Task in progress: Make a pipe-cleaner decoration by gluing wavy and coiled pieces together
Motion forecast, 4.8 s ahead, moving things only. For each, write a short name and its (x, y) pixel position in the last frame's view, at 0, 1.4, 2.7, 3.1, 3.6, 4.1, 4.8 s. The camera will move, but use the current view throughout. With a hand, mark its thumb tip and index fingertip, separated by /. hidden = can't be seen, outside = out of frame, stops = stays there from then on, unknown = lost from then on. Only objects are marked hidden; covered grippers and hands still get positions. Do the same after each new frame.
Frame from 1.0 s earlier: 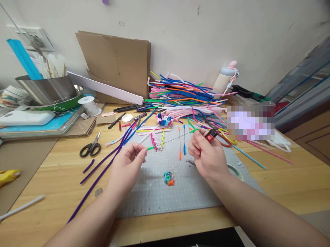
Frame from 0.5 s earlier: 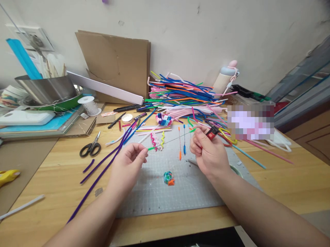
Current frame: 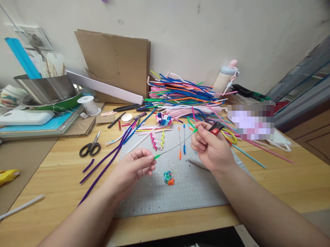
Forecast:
red and black lighter: (215, 129) (210, 130) (188, 144) (188, 147) (188, 147) (186, 146) (187, 142)
left hand: (156, 157)/(151, 159) (163, 163)/(159, 169) (162, 161)/(159, 167) (162, 162)/(159, 168) (162, 162)/(159, 168) (161, 163)/(159, 169) (166, 170)/(163, 178)
right hand: (198, 127)/(197, 128) (201, 126)/(196, 126) (189, 133)/(185, 145) (184, 137)/(185, 147) (186, 137)/(185, 147) (185, 138)/(183, 148) (182, 139)/(182, 147)

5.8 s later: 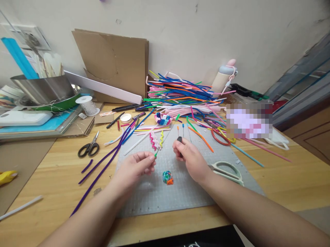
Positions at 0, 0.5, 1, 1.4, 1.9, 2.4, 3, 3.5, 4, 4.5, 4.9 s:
green-tipped stripped pipe cleaner: (167, 136) (170, 136) (172, 140) (173, 140) (173, 140) (171, 139) (164, 146) (171, 136) (175, 139) stops
red and black lighter: (180, 144) (182, 148) (185, 148) (186, 148) (186, 148) (181, 145) (178, 212) (186, 220) (165, 169) (158, 157) (120, 117)
left hand: (158, 157)/(156, 163) (155, 155)/(152, 157) (152, 157)/(151, 159) (152, 158)/(151, 159) (152, 158)/(151, 159) (152, 156)/(151, 159) (151, 160)/(150, 163) (168, 144)/(168, 145) (153, 150)/(153, 152) (159, 155)/(161, 162) (126, 119)/(124, 124)
right hand: (175, 140)/(176, 150) (181, 138)/(181, 147) (182, 137)/(185, 148) (183, 138)/(185, 148) (183, 138)/(185, 148) (172, 145)/(179, 149) (185, 231)/(180, 222) (195, 246)/(194, 233) (170, 170)/(163, 172) (163, 165)/(169, 163) (167, 161)/(169, 160)

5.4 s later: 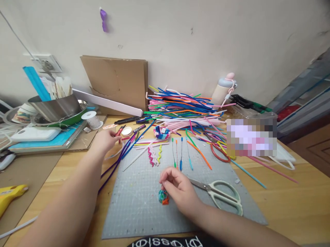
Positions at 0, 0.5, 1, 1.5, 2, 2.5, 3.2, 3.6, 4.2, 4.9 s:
red and black lighter: (119, 133) (111, 147) (110, 145) (112, 149) stops
small cardboard square: (107, 132) (107, 132) (107, 132) (107, 132) (107, 132) (107, 132) (107, 132) (107, 132) (121, 140) (146, 154)
left hand: (123, 138)/(118, 140) (114, 153)/(108, 153) (117, 144)/(112, 143) (165, 211)/(164, 187) (157, 217)/(145, 185) (169, 223)/(157, 187) (169, 225)/(161, 189) (140, 186)/(134, 167) unknown
right hand: (162, 182)/(162, 183) (162, 185)/(162, 185) (175, 170)/(176, 169) (207, 192)/(201, 184) (166, 227)/(171, 185) (167, 197)/(166, 170) (172, 186)/(165, 167) (173, 187)/(167, 170) (175, 185)/(169, 172) (182, 191)/(174, 182)

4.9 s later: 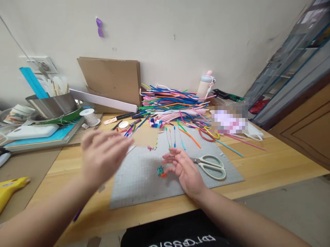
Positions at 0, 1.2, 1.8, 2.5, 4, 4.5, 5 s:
clump of colorful fuzz scraps: (162, 172) (162, 172) (162, 172) (157, 170) (125, 173) (121, 171) (127, 182)
small cardboard square: (143, 138) (177, 169) (177, 171) (166, 172) (137, 174) (142, 175) (145, 172)
left hand: (124, 146)/(129, 141) (172, 195)/(157, 168) (173, 195)/(158, 168) (168, 193)/(156, 166) (134, 167)/(117, 153) (131, 161)/(129, 158) (130, 166)/(129, 162)
right hand: (176, 156)/(169, 153) (175, 168)/(173, 159) (176, 170)/(175, 164) (164, 170)/(162, 163) (136, 172)/(133, 167) (141, 176)/(140, 173) (145, 173)/(142, 168)

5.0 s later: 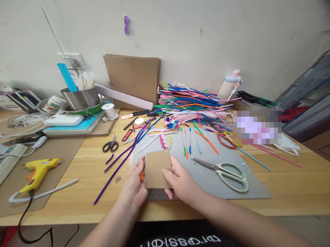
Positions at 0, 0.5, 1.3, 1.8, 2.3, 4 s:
small cardboard square: (158, 169) (161, 166) (176, 160) (176, 163) (172, 165) (118, 124)
left hand: (145, 162)/(145, 158) (150, 164)/(147, 159) (65, 126)/(70, 127) unknown
right hand: (161, 170)/(158, 165) (164, 167)/(162, 162) (181, 155)/(180, 153) (181, 157)/(180, 155) (179, 161)/(178, 157) (176, 167)/(187, 176)

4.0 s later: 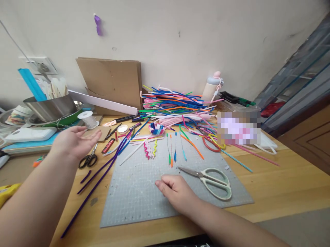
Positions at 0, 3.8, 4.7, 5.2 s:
yellow hot glue gun: (7, 193) outside hidden hidden
yellow wavy pipe cleaner: (155, 148) (162, 178) (163, 181) (161, 181)
left hand: (90, 129)/(89, 125) outside unknown
right hand: (156, 182)/(169, 192) (157, 176)/(158, 177) stops

